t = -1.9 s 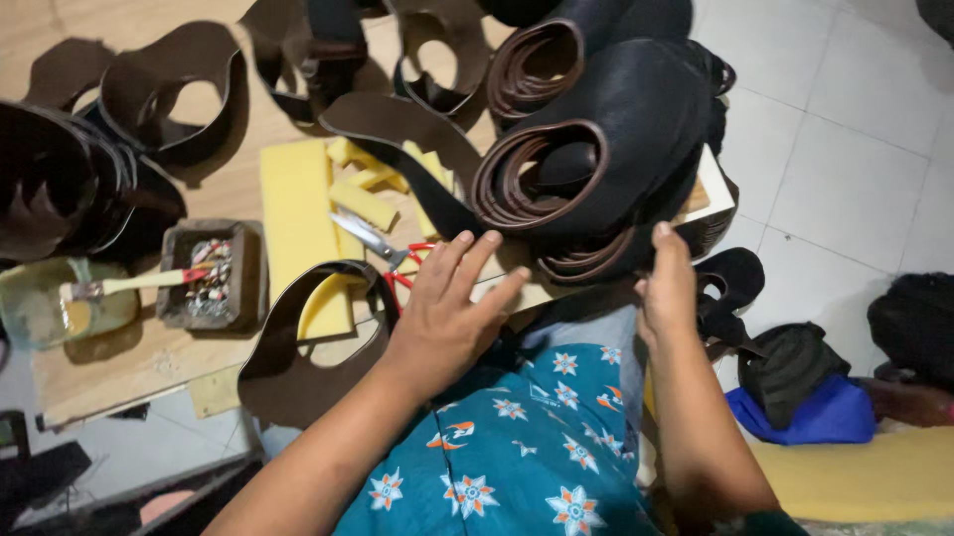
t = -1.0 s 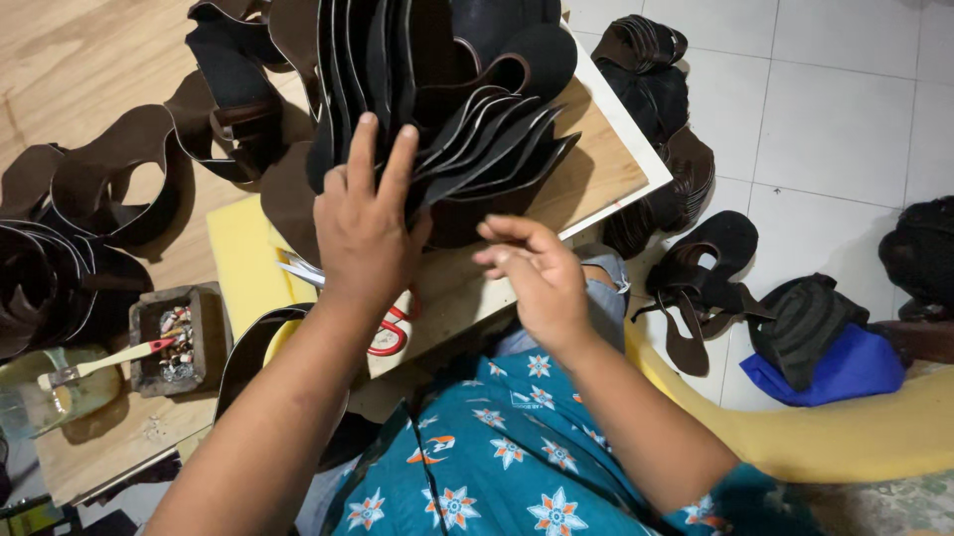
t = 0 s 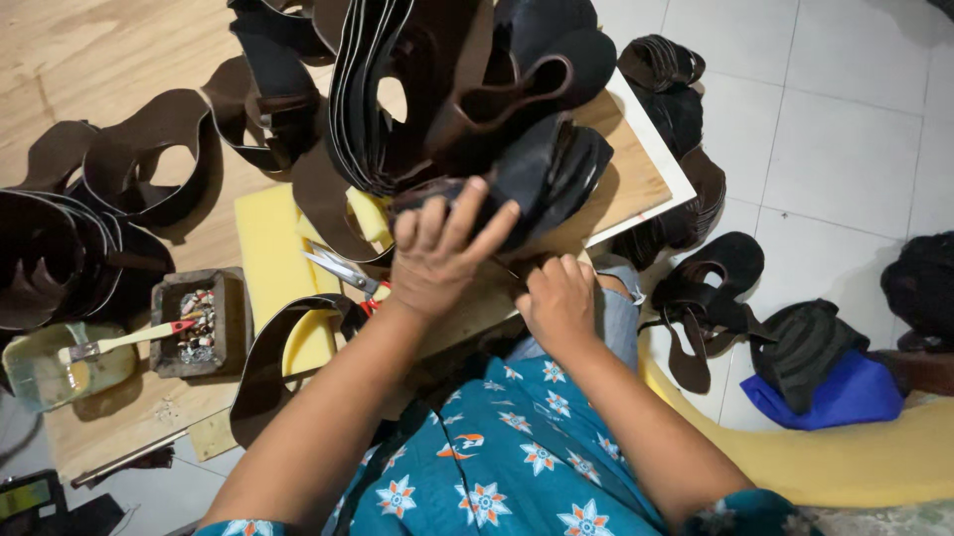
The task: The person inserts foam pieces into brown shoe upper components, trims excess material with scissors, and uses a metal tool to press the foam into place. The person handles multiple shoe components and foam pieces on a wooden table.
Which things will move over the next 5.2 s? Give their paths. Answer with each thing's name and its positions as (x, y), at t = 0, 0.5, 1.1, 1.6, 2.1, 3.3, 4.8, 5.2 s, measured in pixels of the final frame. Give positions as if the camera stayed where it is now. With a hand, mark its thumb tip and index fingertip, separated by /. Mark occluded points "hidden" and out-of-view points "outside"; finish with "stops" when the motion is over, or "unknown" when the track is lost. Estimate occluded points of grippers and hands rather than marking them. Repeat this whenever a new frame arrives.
nested stack of black shoe uppers: (405, 82) (398, 61) (405, 63) (438, 65) (517, 105) (527, 136) stops
nested stack of black shoe uppers: (514, 186) (515, 221) stops
single black shoe upper with brown trim: (514, 101) (514, 101) (603, 218) (604, 218) (693, 168) (499, 98) stops
brown-lined shoe upper: (291, 365) (291, 365) (291, 365) (291, 365) (291, 365) (267, 378) (247, 530) (251, 528)
thin metal rod tool: (510, 270) (533, 310) hidden hidden hidden (448, 330) (444, 292) (453, 326)
left hand: (476, 232)/(514, 202) (382, 138)/(296, 105) (403, 145)/(340, 118) (441, 172)/(386, 104) (509, 194)/(493, 160) (208, 340)/(193, 314) (304, 417)/(328, 404) (322, 402)/(366, 421)
right hand: (520, 292)/(529, 285) (549, 330)/(551, 330) (627, 279)/(622, 269) (615, 263)/(602, 249) (724, 260)/(715, 252) (451, 351)/(435, 344) (425, 316)/(413, 326) (431, 342)/(422, 338)

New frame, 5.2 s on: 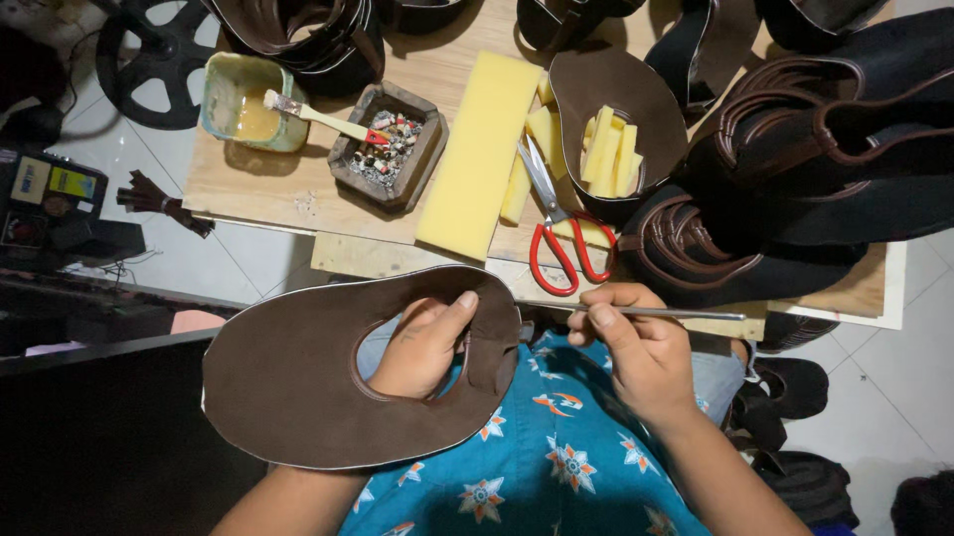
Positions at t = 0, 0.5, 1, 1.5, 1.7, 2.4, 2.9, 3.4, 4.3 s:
brown-lined shoe upper: (362, 368) (384, 382) (382, 365) (381, 358) (386, 355) (374, 349) (382, 360) stops
thin metal rod tool: (634, 311) (616, 313) (627, 316) (635, 322) (612, 321) (595, 401) (586, 400) (604, 376) (579, 400)
left hand: (470, 300)/(491, 338) (499, 328)/(502, 310) (506, 338)/(493, 330) (512, 343)/(517, 315) (516, 349)/(521, 326) (500, 350)/(513, 326) (498, 357)/(520, 321) (500, 365)/(525, 333) (493, 363)/(518, 325)
right hand: (603, 312)/(590, 301) (589, 317)/(575, 307) (588, 318)/(577, 317) (592, 318)/(579, 313) (577, 325)/(564, 321) (548, 392)/(537, 368) (538, 383)/(537, 358) (552, 363)/(544, 339) (535, 394)/(528, 367)

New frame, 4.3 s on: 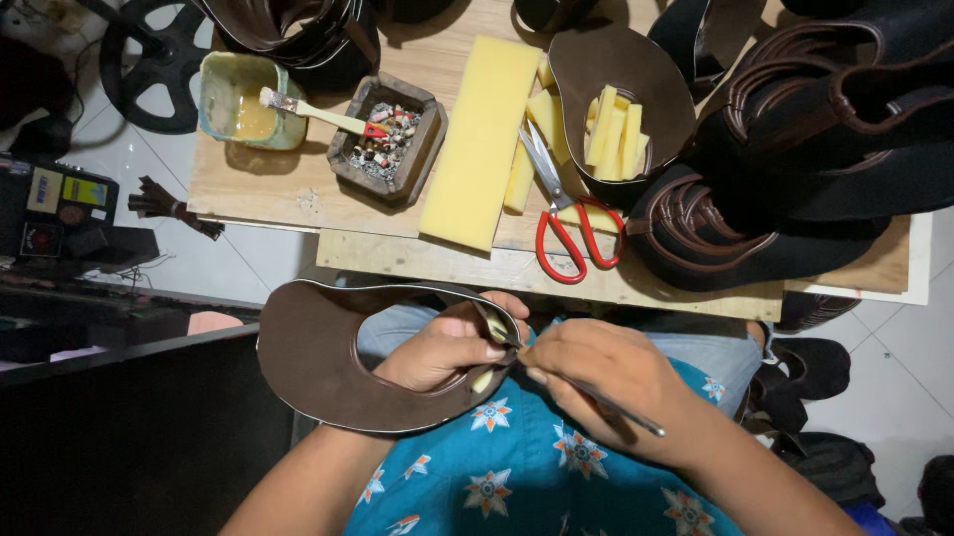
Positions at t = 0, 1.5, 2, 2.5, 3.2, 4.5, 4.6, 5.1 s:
brown-lined shoe upper: (388, 354) (381, 363) (382, 359) (430, 260) (425, 306) (472, 332) (441, 302) (459, 303)
thin metal rod tool: (584, 387) (575, 407) (611, 346) (626, 279) (613, 283) (563, 286) (567, 285) (580, 275)
left hand: (498, 353)/(522, 314) (502, 361)/(524, 319) (512, 343)/(534, 328) (513, 308)/(542, 291) (521, 314)/(548, 304) (523, 331)/(532, 289) (515, 305)/(535, 284) (526, 326)/(547, 287)
right hand: (540, 382)/(531, 355) (541, 394)/(528, 366) (555, 344)/(549, 328) (592, 279)/(579, 270) (581, 285)/(566, 282) (539, 314)/(570, 309) (535, 314)/(557, 308) (547, 292)/(542, 283)

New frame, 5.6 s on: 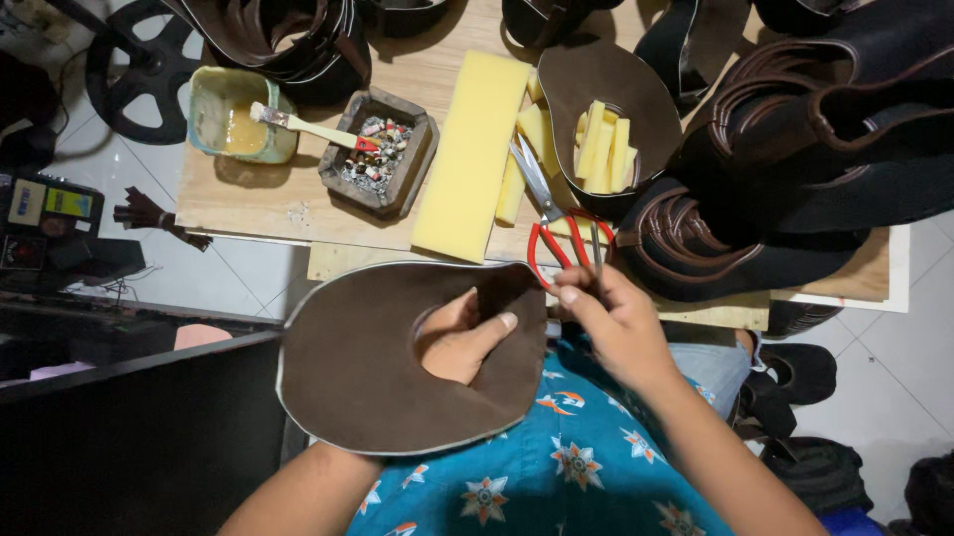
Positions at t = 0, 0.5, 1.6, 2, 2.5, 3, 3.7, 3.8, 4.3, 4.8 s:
brown-lined shoe upper: (413, 357) (475, 390) (441, 392) (438, 363) (434, 306) (366, 330) (370, 343) (371, 354) (372, 375) (366, 373)
thin metal rod tool: (599, 265) (565, 293) (568, 288) (551, 288) (557, 291) (664, 326) (588, 360) (579, 362) (571, 366) (570, 380)
left hand: (514, 321)/(526, 300) (504, 334)/(510, 318) (501, 345)/(491, 303) (512, 345)/(513, 302) (524, 332)/(536, 315) (476, 286)/(491, 279) (487, 299)/(504, 300) (482, 300)/(501, 299) (489, 310)/(505, 319) (486, 303)/(503, 312)
right hand: (567, 294)/(560, 281) (530, 332)/(543, 316) (534, 317)/(556, 306) (526, 320)/(546, 317) (527, 307)/(523, 298) (616, 330)/(585, 317) (534, 360)/(529, 343) (526, 370)/(520, 358) (520, 373)/(514, 368) (517, 383)/(513, 373)

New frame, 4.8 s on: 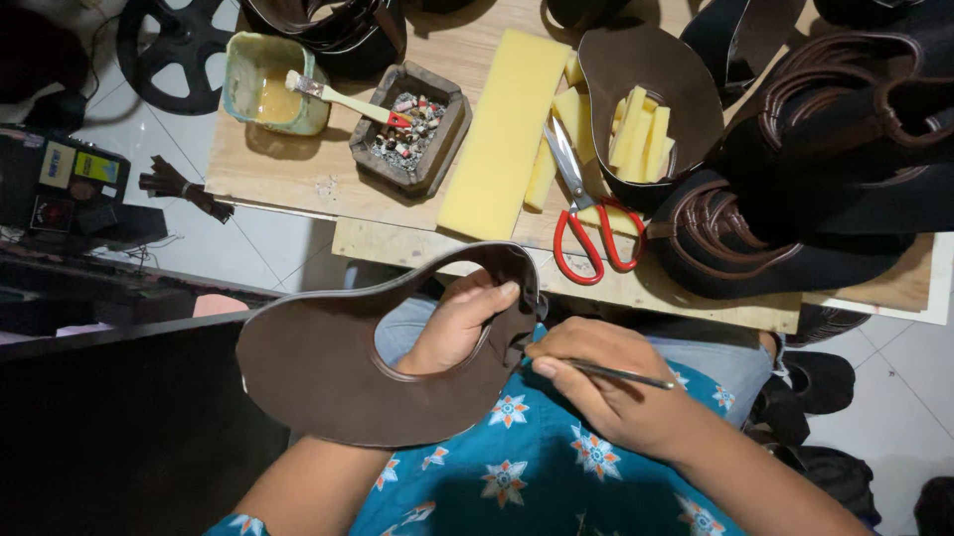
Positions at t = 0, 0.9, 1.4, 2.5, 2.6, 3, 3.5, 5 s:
brown-lined shoe upper: (388, 350) (422, 371) (463, 386) (461, 383) (434, 371) (401, 335) (399, 336) (411, 356)
thin metal rod tool: (596, 369) (657, 327) (634, 323) (631, 336) (639, 331) (643, 369) (604, 382) (638, 341)
left hand: (511, 288)/(528, 298) (510, 283)/(521, 282) (535, 278)/(530, 273) (530, 267)/(537, 273) (526, 290)/(532, 294) (513, 289)/(530, 310) (513, 289)/(536, 293) (519, 294)/(526, 286)
right hand: (542, 369)/(537, 359) (599, 321)/(583, 313) (586, 328)/(566, 326) (577, 334)/(565, 326) (580, 329)/(568, 321) (580, 361)/(576, 354) (551, 369)/(552, 359) (580, 340)/(565, 340)

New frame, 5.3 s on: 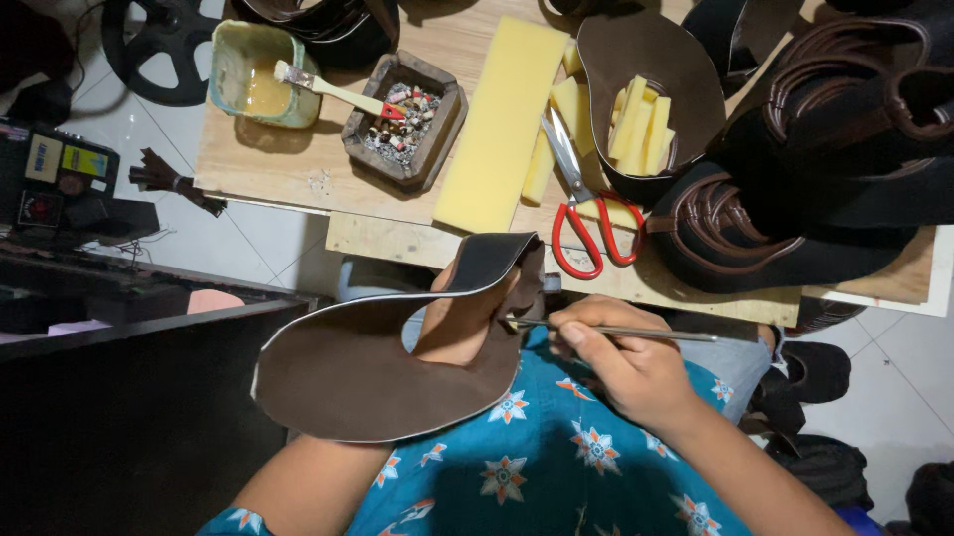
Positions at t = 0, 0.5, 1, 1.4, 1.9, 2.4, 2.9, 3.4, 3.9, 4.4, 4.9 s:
brown-lined shoe upper: (402, 347) (535, 372) (505, 388) (503, 389) (508, 386) (505, 394) (512, 390) (498, 396) (506, 395) (509, 390) (533, 383)
thin metal rod tool: (616, 329) (581, 278) (573, 269) (573, 268) (573, 276) (546, 297) (549, 281) (571, 271) (563, 285) stops
left hand: (512, 284)/(516, 271) (516, 269)/(508, 267) (504, 273)/(502, 285) (524, 295)/(522, 266) (526, 306)/(516, 271) (521, 312)/(516, 283) (521, 306)/(522, 277) (524, 313)/(532, 304) (517, 289)/(527, 282) (527, 292)/(538, 285) (527, 292)/(534, 284)
right hand: (577, 336)/(561, 334) (536, 303)/(546, 271) (530, 306)/(532, 302) (540, 313)/(547, 290) (549, 301)/(556, 273) (535, 304)/(557, 292) (542, 307)/(563, 295) (537, 312)/(550, 306) (537, 317)/(539, 305) (543, 306)/(550, 303) (544, 309)/(549, 297)

